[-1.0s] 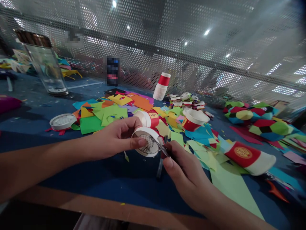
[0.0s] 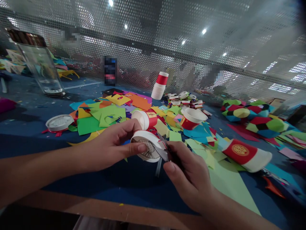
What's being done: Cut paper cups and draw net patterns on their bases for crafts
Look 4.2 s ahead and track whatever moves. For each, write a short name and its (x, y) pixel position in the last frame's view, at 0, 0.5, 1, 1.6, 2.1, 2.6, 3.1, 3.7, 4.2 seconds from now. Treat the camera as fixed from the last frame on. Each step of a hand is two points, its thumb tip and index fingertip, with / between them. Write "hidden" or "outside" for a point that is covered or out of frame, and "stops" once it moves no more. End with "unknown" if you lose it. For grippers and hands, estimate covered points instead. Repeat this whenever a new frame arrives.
thread snips with dark handles: (168, 155) (168, 161) (170, 157) (171, 152) (170, 156) (170, 158) (168, 158) (168, 158) (172, 151)
left hand: (154, 146)/(140, 146) (150, 148)/(140, 146) (158, 144)/(142, 142) (144, 140)/(138, 139) (147, 141)/(138, 139) (148, 146)/(140, 147) (148, 145)/(139, 146) (148, 145)/(139, 145) (147, 144)/(139, 142)
right hand: (160, 159)/(160, 155) (155, 168)/(167, 173) (161, 166)/(164, 159) (160, 155)/(167, 158) (159, 161)/(168, 163) (160, 167)/(168, 169) (157, 163)/(168, 170) (159, 162)/(167, 171) (167, 155)/(171, 163)

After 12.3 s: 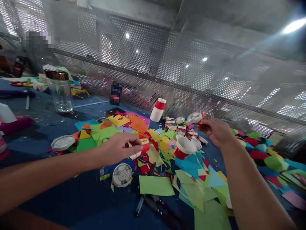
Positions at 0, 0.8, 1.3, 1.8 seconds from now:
cup-base turtle with purple head and orange legs: (195, 118) (163, 122) (165, 125) (164, 128)
left hand: (143, 146)/(139, 151) (155, 132)/(154, 135) (158, 137)/(156, 140) (155, 122)/(154, 135)
right hand: (199, 115)/(197, 114) (170, 126)/(166, 123) (164, 125)/(165, 126) (163, 129)/(163, 128)

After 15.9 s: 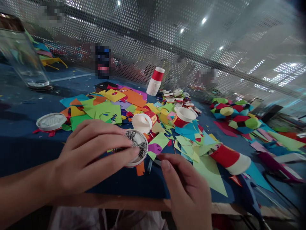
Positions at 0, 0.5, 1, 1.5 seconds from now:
right hand: (163, 158)/(156, 161) (155, 157)/(151, 169) (154, 161)/(153, 171) (157, 168)/(153, 175)

